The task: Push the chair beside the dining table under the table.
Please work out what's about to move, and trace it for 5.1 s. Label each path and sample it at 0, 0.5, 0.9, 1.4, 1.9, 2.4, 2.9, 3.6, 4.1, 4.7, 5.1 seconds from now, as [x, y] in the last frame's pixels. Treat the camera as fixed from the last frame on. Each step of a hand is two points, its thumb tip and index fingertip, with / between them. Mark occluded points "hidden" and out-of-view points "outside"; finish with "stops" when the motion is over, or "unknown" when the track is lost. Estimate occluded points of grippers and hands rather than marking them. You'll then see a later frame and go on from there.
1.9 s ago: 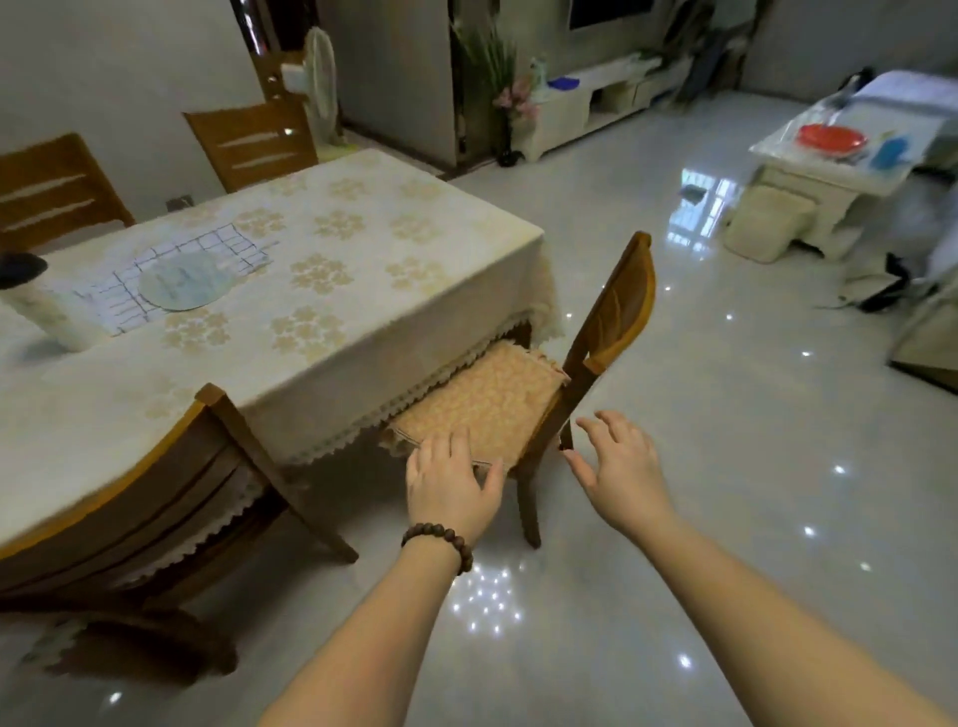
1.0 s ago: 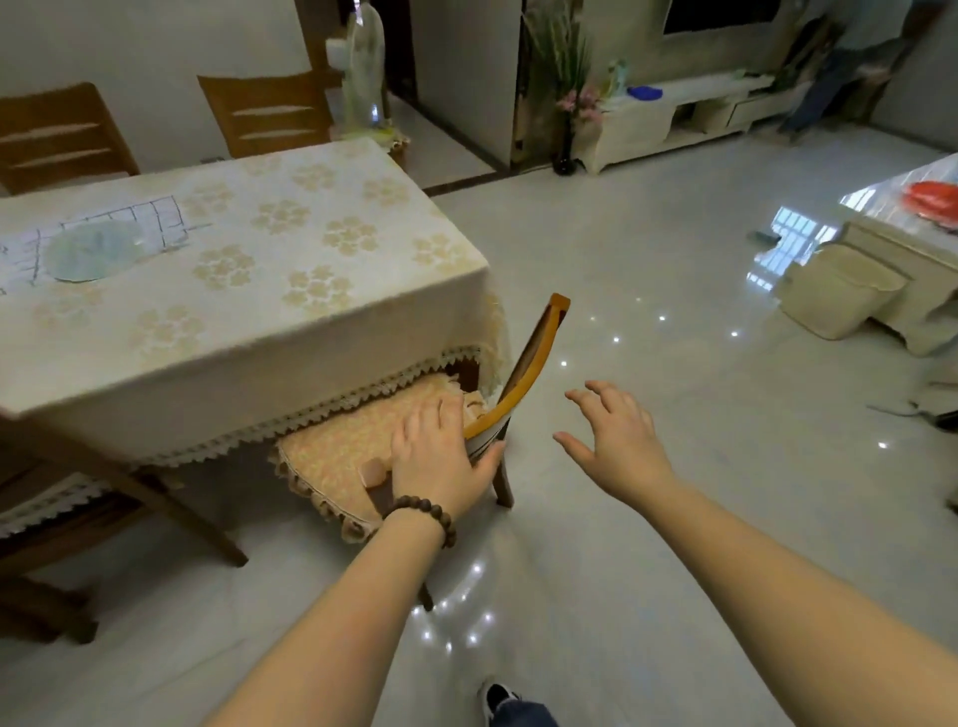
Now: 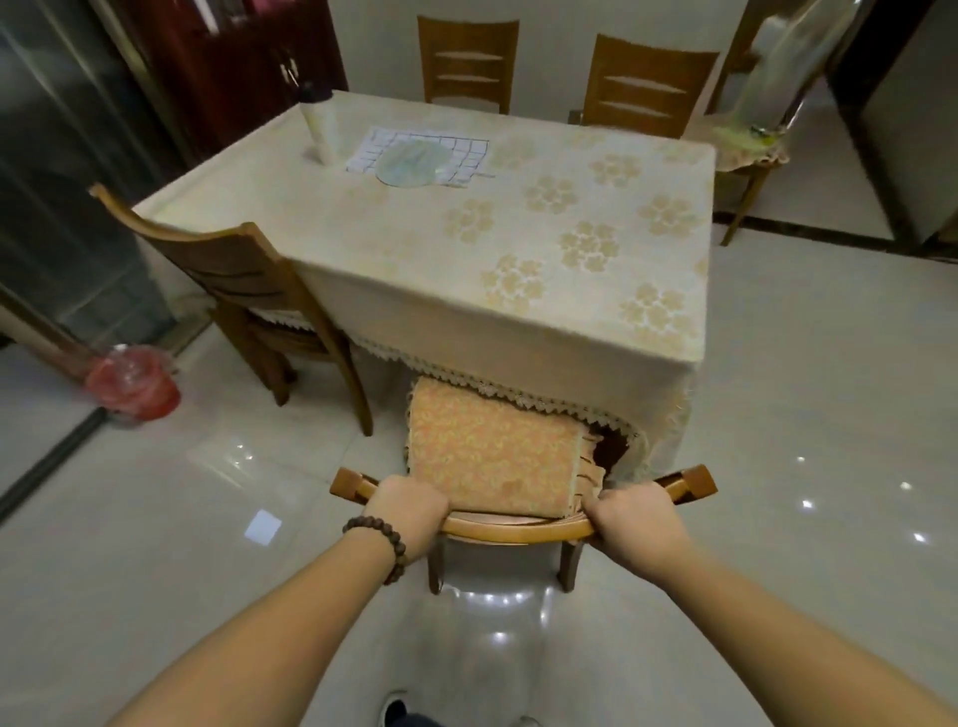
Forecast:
wooden chair with peach cushion: [501, 487] [477, 462] [454, 433] [465, 408] [470, 392] [465, 386] [471, 386] [444, 369] stops
left hand: [440, 511]/[434, 511] [390, 431]/[381, 430] [358, 370]/[354, 363] [384, 334]/[377, 325] [393, 306]/[392, 292] [410, 302]/[383, 249] [410, 300]/[381, 247] [476, 326]/[479, 304] [695, 442]/[689, 402] [885, 399]/[855, 364] [873, 268]/[844, 248]
right hand: [592, 522]/[597, 519] [514, 456]/[529, 447] [458, 399]/[474, 395] [477, 358]/[486, 355] [487, 326]/[485, 316] [430, 307]/[466, 275] [432, 307]/[464, 275] [531, 352]/[562, 337] [770, 497]/[811, 487] outside [948, 291]/[957, 280]

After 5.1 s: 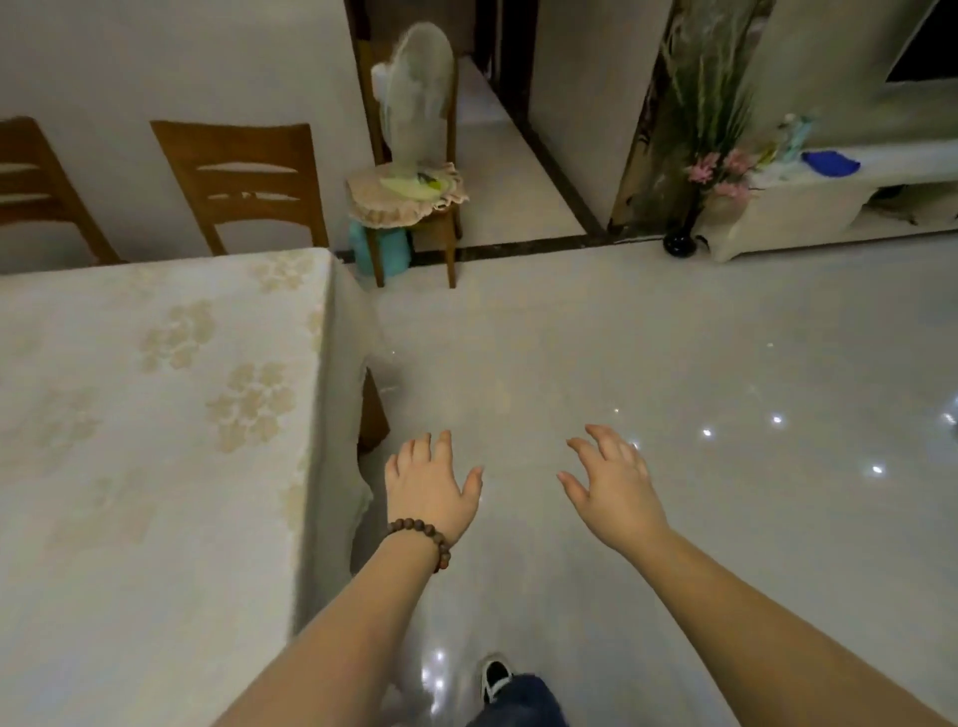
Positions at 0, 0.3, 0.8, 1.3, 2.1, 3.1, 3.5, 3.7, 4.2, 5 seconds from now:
wooden chair with peach cushion: [247, 184] [247, 184] [247, 184] [247, 184] [247, 184] [247, 184] [246, 182] [245, 183] [238, 175] [211, 199]
left hand: [476, 463]/[444, 429] [456, 339]/[425, 319] [432, 188]/[405, 184] [371, 137]/[345, 139] [216, 132]/[191, 144] [224, 120]/[228, 145] [252, 126]/[255, 157] [257, 138]/[274, 145] [246, 136]/[265, 138] [216, 166]/[238, 169]
right hand: [562, 470]/[571, 439] [526, 333]/[529, 313] [488, 186]/[486, 178] [424, 138]/[419, 130] [219, 112]/[203, 108] [213, 131]/[198, 151] [233, 117]/[223, 147] [231, 133]/[218, 145] [220, 130]/[203, 147] [186, 167]/[167, 181]

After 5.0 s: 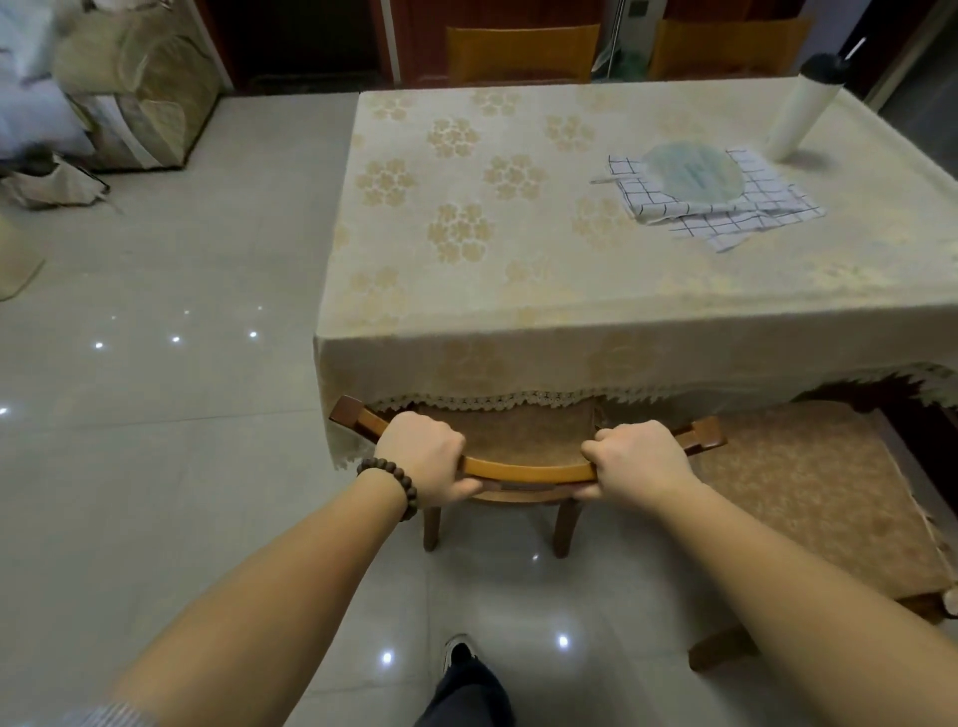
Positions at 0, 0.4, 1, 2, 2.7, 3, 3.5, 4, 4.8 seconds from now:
wooden chair with peach cushion: [516, 468] [532, 433] [535, 420] [519, 412] [509, 401] stops
wooden chair with peach cushion: [831, 525] [831, 525] [831, 525] [831, 525] [831, 525] [831, 525] [831, 525] [831, 525] [898, 555]
left hand: [491, 476]/[442, 463] [522, 418]/[478, 408] [540, 395]/[499, 344] [511, 368]/[445, 326] [510, 356]/[460, 303] [616, 394]/[581, 333] [905, 564]/[873, 476] outside outside
right hand: [560, 487]/[588, 457] [581, 418]/[603, 397] [594, 391]/[599, 334] [573, 373]/[575, 332] [581, 350]/[599, 295] [647, 393]/[681, 349] outside outside outside

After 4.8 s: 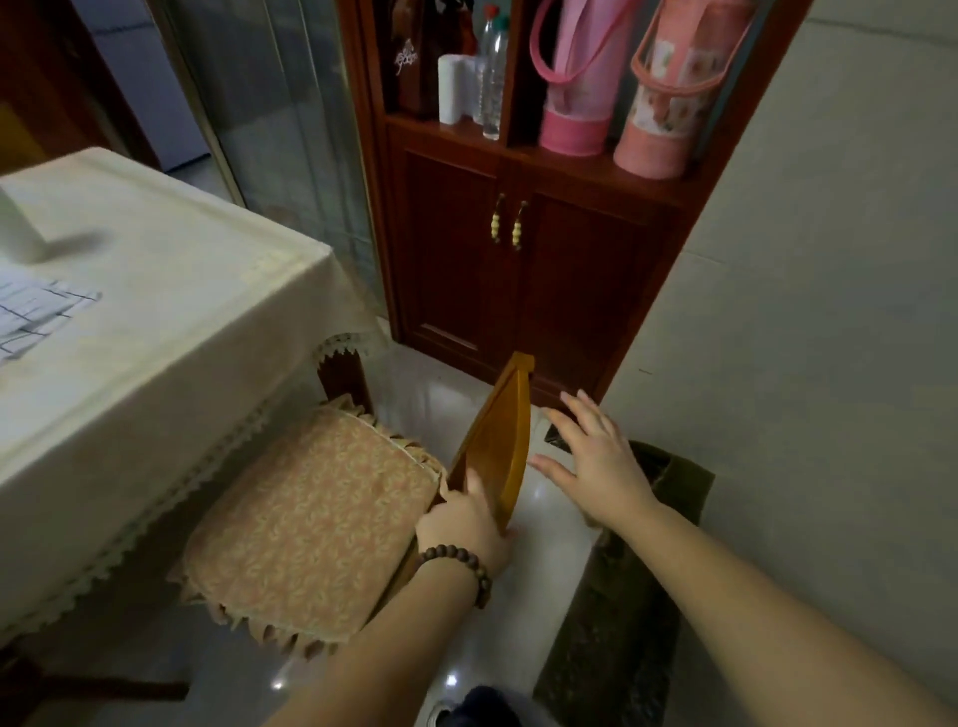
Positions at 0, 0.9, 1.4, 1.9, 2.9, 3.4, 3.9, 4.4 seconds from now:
wooden chair with peach cushion: [389, 502] [389, 528] [384, 533] [321, 543] [280, 480] [271, 460] [268, 456] [237, 465]
left hand: [504, 518]/[469, 461] [486, 545]/[465, 559] [430, 588]/[427, 594] [251, 646]/[241, 644] [186, 473]/[178, 469] [177, 436]/[164, 434] [207, 392]/[56, 442] [150, 408]/outside
right hand: [528, 450]/[544, 403] [532, 470]/[502, 446] [515, 461]/[503, 445] [398, 510]/[395, 492] [292, 379]/[290, 365] [274, 350]/[271, 342] [243, 389]/[221, 316] [201, 403]/[176, 338]

